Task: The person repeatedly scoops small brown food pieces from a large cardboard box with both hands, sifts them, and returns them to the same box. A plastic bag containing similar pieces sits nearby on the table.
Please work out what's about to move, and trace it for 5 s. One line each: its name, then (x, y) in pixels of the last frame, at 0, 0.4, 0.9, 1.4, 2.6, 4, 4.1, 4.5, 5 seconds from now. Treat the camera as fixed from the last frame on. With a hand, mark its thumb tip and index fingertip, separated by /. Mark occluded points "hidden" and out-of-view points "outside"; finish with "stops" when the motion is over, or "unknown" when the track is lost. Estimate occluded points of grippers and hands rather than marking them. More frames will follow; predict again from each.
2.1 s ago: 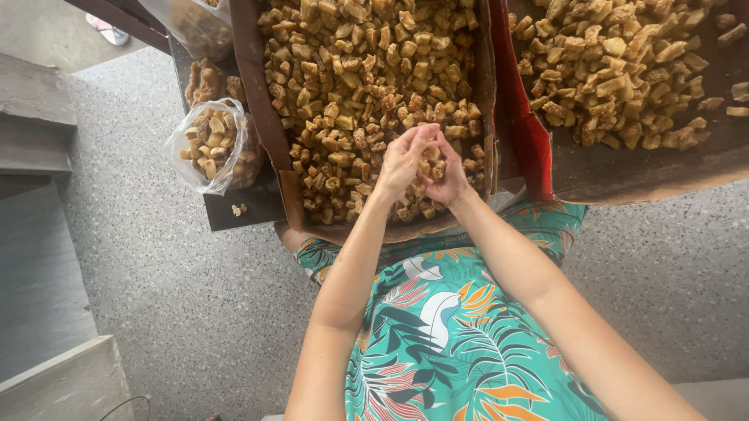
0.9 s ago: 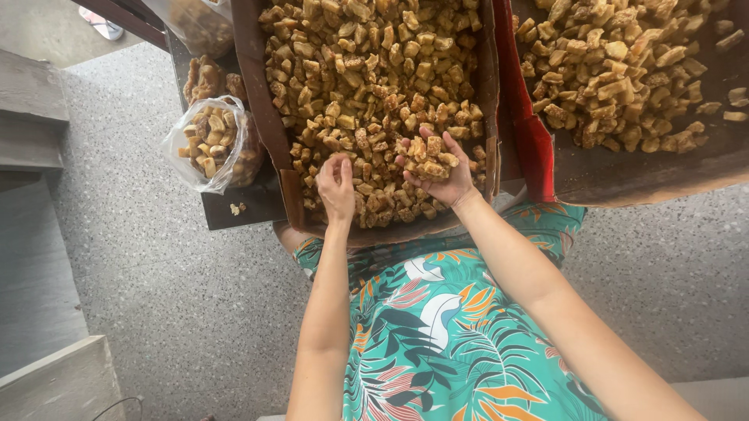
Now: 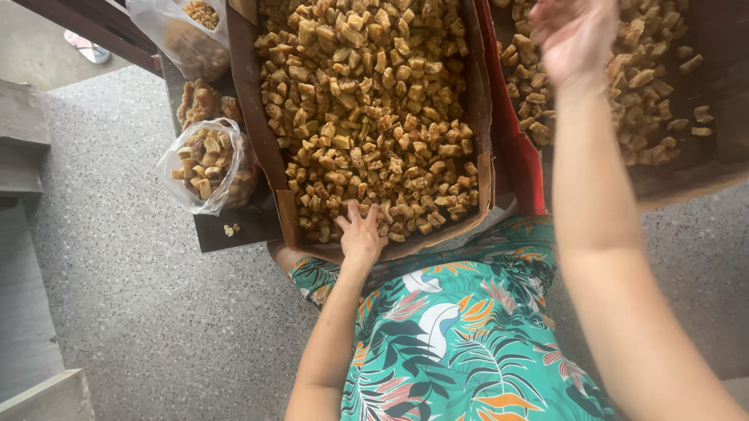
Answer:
handful of brown food pieces: hidden (367, 203) (418, 180) (412, 182) (411, 189) (419, 177) (420, 177) (455, 152) hidden
left hand: (385, 243)/(377, 205) (384, 214)/(371, 184) (381, 167)/(381, 165) (390, 171)/(386, 163) (402, 178)/(395, 170) (399, 190)/(400, 162) (383, 189)/(381, 166) (370, 212)/(369, 199) (355, 191)/(346, 178)
right hand: outside/(551, 9) (425, 148)/(411, 148) (446, 149)/(410, 151) (435, 154)/(405, 152) (410, 172)/(404, 177) (450, 148)/(415, 147) (443, 150)/(417, 148) (482, 121)/(454, 132) unknown

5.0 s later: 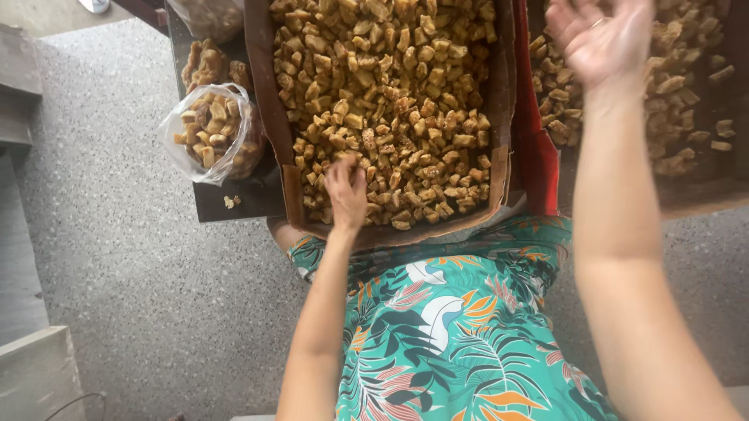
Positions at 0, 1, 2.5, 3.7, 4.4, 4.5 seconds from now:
left hand: (363, 171)/(354, 158) (376, 170)/(368, 147) (397, 160)/(397, 147) (403, 163)/(399, 157) (416, 168)/(413, 155) (418, 170)/(414, 157)

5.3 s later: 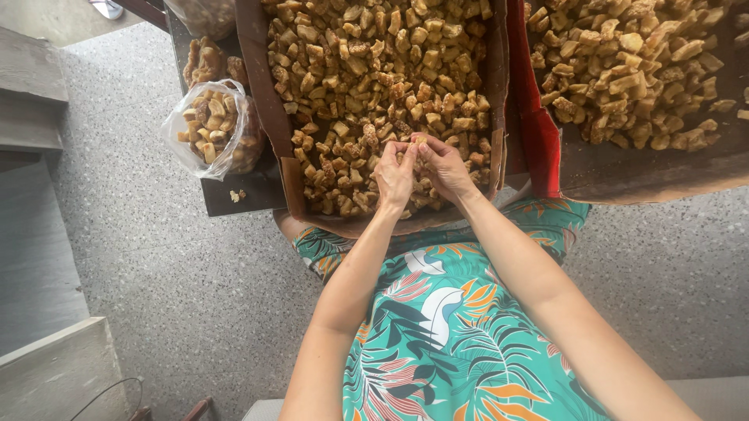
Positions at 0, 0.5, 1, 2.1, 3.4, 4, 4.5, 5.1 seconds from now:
handful of brown food pieces: (421, 158) (427, 156) (428, 151) (433, 142) (437, 139) (436, 149) stops
left hand: (414, 146)/(409, 150) (412, 150)/(411, 138) (408, 127)/(418, 118) (398, 170)/(399, 146) (407, 176)/(403, 144) (416, 168)/(439, 130) (433, 148)/(438, 115) (425, 168)/(423, 126)
right hand: (423, 147)/(416, 137) (446, 132)/(426, 128) (450, 124)/(419, 129) (470, 118)/(433, 116) (472, 119)/(438, 113) (465, 119)/(429, 118) stops

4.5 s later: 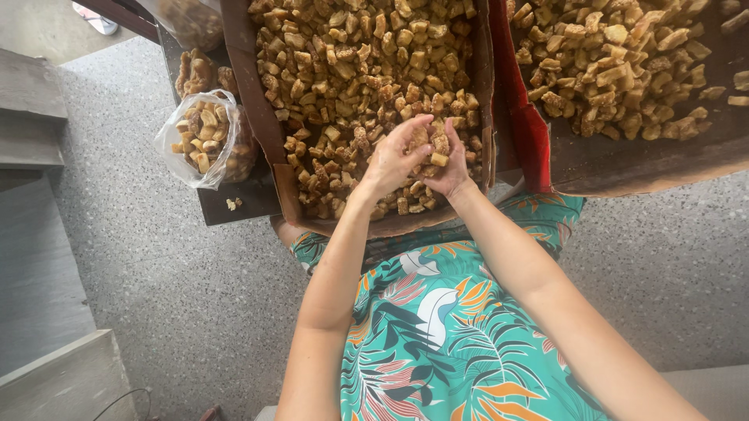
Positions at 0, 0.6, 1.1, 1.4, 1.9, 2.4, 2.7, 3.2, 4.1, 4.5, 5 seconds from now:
handful of brown food pieces: (429, 146) (428, 149) (430, 146) (473, 120) hidden hidden hidden hidden hidden hidden hidden
handful of brown food pieces: hidden hidden hidden hidden hidden hidden (407, 160) (423, 151) (418, 152) (415, 159) (418, 161)
left hand: (424, 148)/(427, 115) (417, 168)/(412, 126) (380, 188)/(351, 150) (384, 191)/(358, 155) (387, 192)/(362, 161) (388, 191)/(372, 171) (409, 155)/(405, 147) (380, 136)/(377, 130) (360, 131)/(372, 125) (381, 126)/(390, 113) (402, 156)/(399, 137)
right hand: (451, 117)/(418, 122) (453, 118)/(418, 117) (454, 118)/(429, 113) (520, 89)/(489, 89) (598, 38)/(607, 15) (431, 131)/(419, 127) (434, 127)/(409, 126) (441, 123)/(409, 125) (439, 124)/(406, 124) (434, 126)/(400, 128) (424, 135)/(398, 134)

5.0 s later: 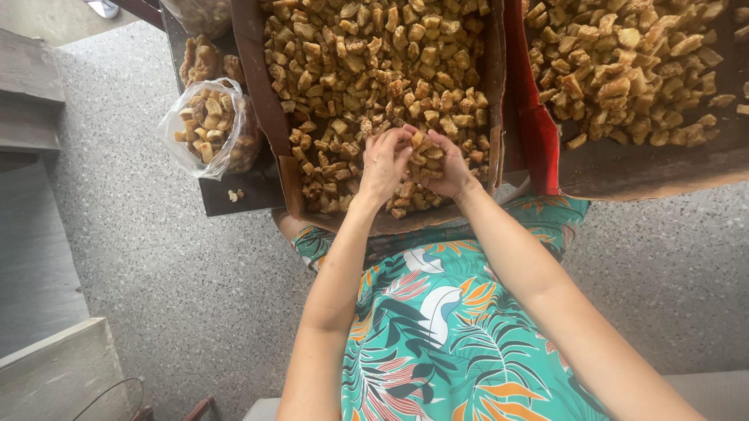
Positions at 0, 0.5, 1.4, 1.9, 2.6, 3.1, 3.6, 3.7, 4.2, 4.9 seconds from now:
handful of brown food pieces: (425, 158) (424, 167) (435, 146) (436, 144) (434, 149) (431, 150) (429, 153) (428, 153) (429, 150) (433, 147)
left hand: (410, 151)/(407, 132) (410, 153)/(415, 137) (360, 120)/(357, 101) (379, 166)/(366, 141) (418, 156)/(415, 122) (402, 147)/(400, 116) (406, 132)/(395, 116) (410, 134)/(398, 118) (391, 151)/(388, 120) (376, 156)/(373, 138)
right hand: (432, 131)/(406, 130) (425, 141)/(412, 140) (442, 128)/(430, 116) (454, 120)/(434, 112) (459, 116)/(424, 116) (461, 116)/(422, 116) (457, 116)/(412, 120) (456, 118)/(412, 121) (456, 117)/(423, 116) (447, 126)/(432, 115)

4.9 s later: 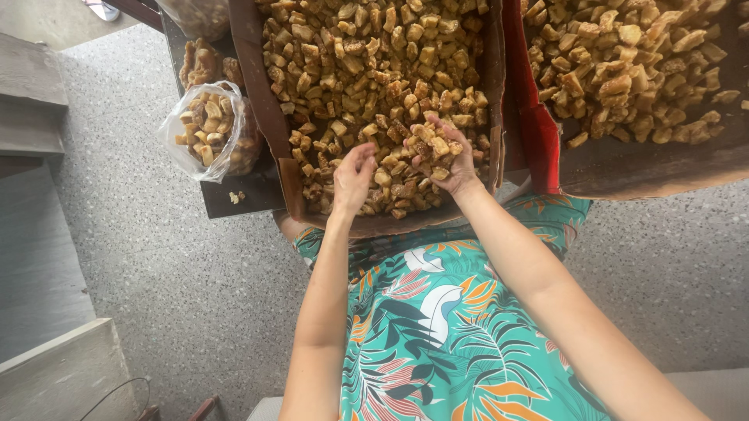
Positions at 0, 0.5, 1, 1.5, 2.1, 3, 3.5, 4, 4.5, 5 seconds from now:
handful of brown food pieces: (433, 147) (442, 145) (449, 144) (464, 140) (723, 10) hidden hidden hidden hidden hidden
handful of brown food pieces: hidden hidden hidden hidden (384, 173) (407, 151) (423, 156) (435, 147) (420, 160) (413, 167)
left hand: (376, 158)/(372, 140) (419, 193)/(405, 162) (432, 200)/(419, 158) (393, 178)/(392, 166) (370, 152)/(383, 139) (403, 153)/(402, 117) (381, 157)/(380, 132) (391, 194)/(390, 183) (396, 154)/(391, 124) (408, 162)/(401, 140)
right hand: (446, 126)/(431, 116) (473, 116)/(438, 112) (466, 120)/(455, 107) (496, 108)/(467, 102) outside (450, 121)/(411, 125) (445, 124)/(418, 127) (461, 118)/(433, 117) (443, 125)/(408, 128) (414, 144)/(405, 144)

